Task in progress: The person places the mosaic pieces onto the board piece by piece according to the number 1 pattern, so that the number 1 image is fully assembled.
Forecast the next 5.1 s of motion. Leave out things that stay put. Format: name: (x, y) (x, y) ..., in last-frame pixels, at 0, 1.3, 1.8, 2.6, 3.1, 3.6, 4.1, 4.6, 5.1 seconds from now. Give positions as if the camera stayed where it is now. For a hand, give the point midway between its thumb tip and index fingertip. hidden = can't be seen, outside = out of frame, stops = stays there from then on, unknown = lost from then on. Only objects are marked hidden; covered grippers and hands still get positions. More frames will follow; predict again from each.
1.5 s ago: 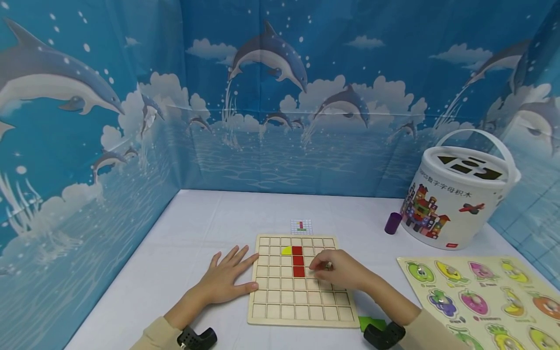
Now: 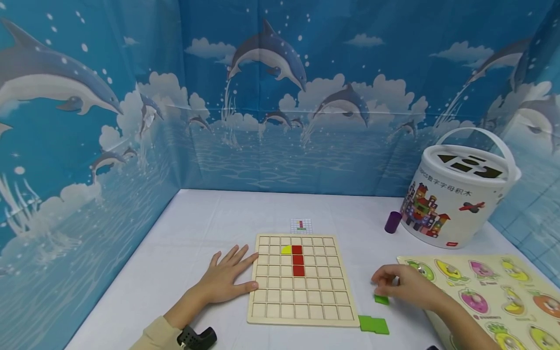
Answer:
green square tile: (382, 298) (379, 296) (379, 295) (363, 289) (346, 285) (327, 281) (305, 279) (291, 280) (286, 282)
right hand: (380, 287) (388, 298) (385, 296) (368, 291) (353, 286) (334, 282) (312, 281) (297, 283) (293, 284)

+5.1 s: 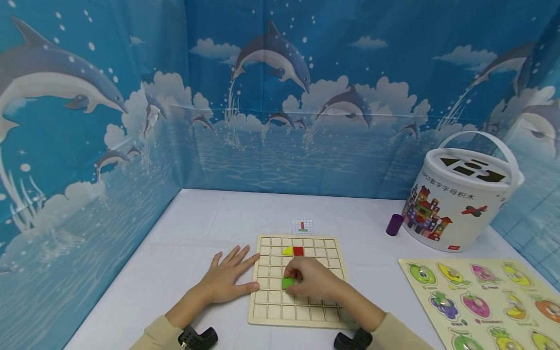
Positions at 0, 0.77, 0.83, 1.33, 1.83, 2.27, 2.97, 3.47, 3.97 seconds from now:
green square tile: (368, 325) (368, 325) (368, 325) (368, 325) (368, 325) (368, 325) (368, 325) (366, 324) (365, 313)
right hand: (294, 285) (294, 286) (293, 286) (297, 286) (317, 288) (336, 286) (365, 301) (372, 321) (371, 315)

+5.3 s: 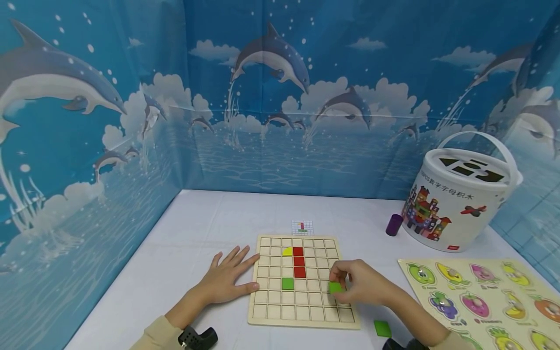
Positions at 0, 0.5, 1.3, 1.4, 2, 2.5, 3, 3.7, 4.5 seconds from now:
green square tile: (336, 288) (320, 285) (301, 285) stops
right hand: (341, 291) (326, 288) (306, 288) (305, 288) (303, 286) (305, 287) (322, 288) (354, 294) (377, 309)

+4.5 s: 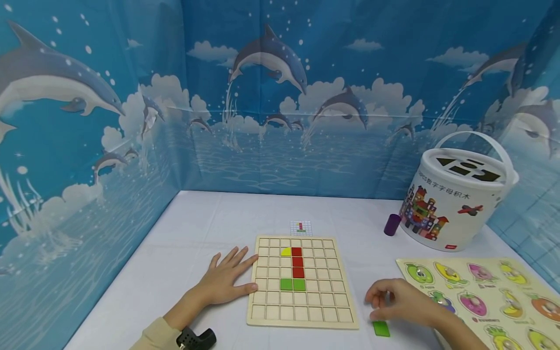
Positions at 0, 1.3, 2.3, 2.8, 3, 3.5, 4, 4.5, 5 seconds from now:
green square tile: (381, 329) (379, 324) (375, 315) (369, 307) (364, 302) (349, 289) (335, 281) (322, 279) (314, 283)
right hand: (375, 309) (382, 323) (378, 316) (373, 310) (368, 304) (354, 293) (339, 285) (327, 282) (318, 285)

